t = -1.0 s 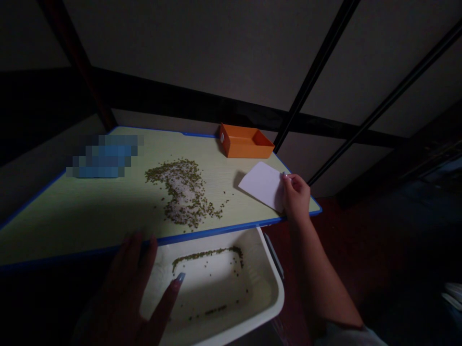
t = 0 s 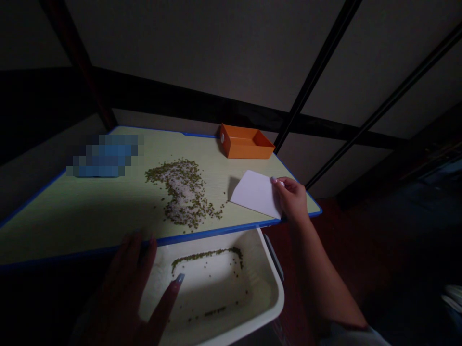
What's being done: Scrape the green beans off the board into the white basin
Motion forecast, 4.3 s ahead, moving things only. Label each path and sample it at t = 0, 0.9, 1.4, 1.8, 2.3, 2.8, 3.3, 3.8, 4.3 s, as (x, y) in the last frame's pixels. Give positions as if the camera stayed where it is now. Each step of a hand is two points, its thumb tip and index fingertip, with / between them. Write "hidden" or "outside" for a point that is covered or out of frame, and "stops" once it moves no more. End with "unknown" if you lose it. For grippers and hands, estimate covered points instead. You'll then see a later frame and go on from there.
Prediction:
white plastic scraper: (256, 194) (255, 194) (261, 190) (259, 193) (258, 194) (254, 198) (251, 195) (247, 195) (253, 193)
right hand: (272, 179)/(273, 186) (270, 179)/(271, 187) (280, 177)/(279, 186) (276, 179)/(276, 187) (275, 180)/(275, 187) (267, 182)/(268, 190) (264, 180)/(265, 187) (260, 179)/(261, 187) (268, 179)/(268, 185)

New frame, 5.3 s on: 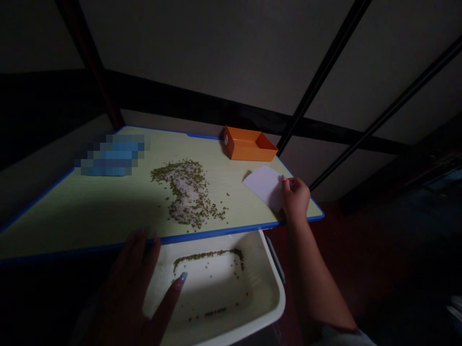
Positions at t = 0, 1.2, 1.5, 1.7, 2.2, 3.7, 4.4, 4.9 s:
white plastic scraper: (265, 187) (240, 182) (240, 186) (241, 188) (248, 190) (248, 191) (252, 195) (251, 195)
right hand: (283, 175)/(282, 184) (252, 168)/(253, 174) (250, 170)/(252, 176) (251, 172)/(253, 177) (257, 174)/(259, 179) (258, 176)/(259, 180) (261, 178)/(263, 182) (259, 177)/(263, 183)

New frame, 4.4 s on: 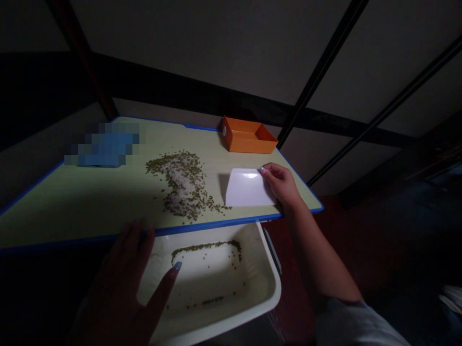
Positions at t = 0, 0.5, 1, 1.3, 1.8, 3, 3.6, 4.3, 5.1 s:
white plastic scraper: (249, 187) (248, 188) (245, 184) (246, 187) (246, 190) (244, 191) (243, 193) (238, 198) (238, 198)
right hand: (259, 169)/(261, 175) (257, 169)/(261, 175) (255, 167)/(258, 173) (255, 170)/(257, 175) (255, 172)/(258, 177) (252, 172)/(255, 178) (250, 174)/(254, 180) (246, 178)/(249, 185) (246, 177)/(249, 184)

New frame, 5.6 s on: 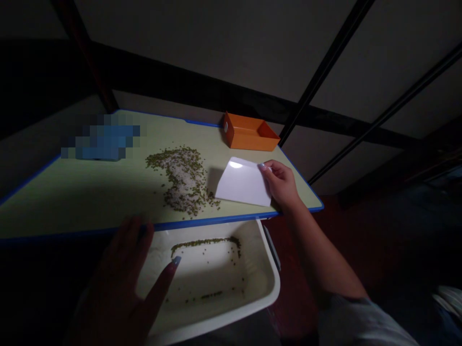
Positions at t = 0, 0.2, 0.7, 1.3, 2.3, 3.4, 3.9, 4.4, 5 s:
white plastic scraper: (244, 183) (249, 175) (249, 179) (257, 172) (247, 193) (257, 170) (256, 174) (251, 178) (255, 179)
right hand: (258, 165)/(261, 173) (267, 160)/(268, 169) (265, 161)/(267, 171) (273, 161)/(274, 169) (259, 170)/(258, 178) (274, 158)/(271, 166) (270, 161)/(269, 166) (264, 163)/(264, 170) (269, 161)/(268, 170)

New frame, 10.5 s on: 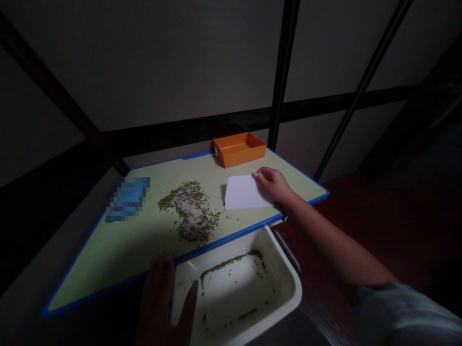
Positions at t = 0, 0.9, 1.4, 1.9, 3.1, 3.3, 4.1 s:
white plastic scraper: (248, 192) (247, 188) (247, 188) (244, 191) (249, 188) (250, 188) (257, 179)
right hand: (252, 173)/(256, 180) (256, 173)/(257, 178) (256, 171)/(260, 177) (253, 175)/(256, 180) (258, 173)/(262, 179) (260, 172)/(262, 178) (271, 167)/(269, 172)

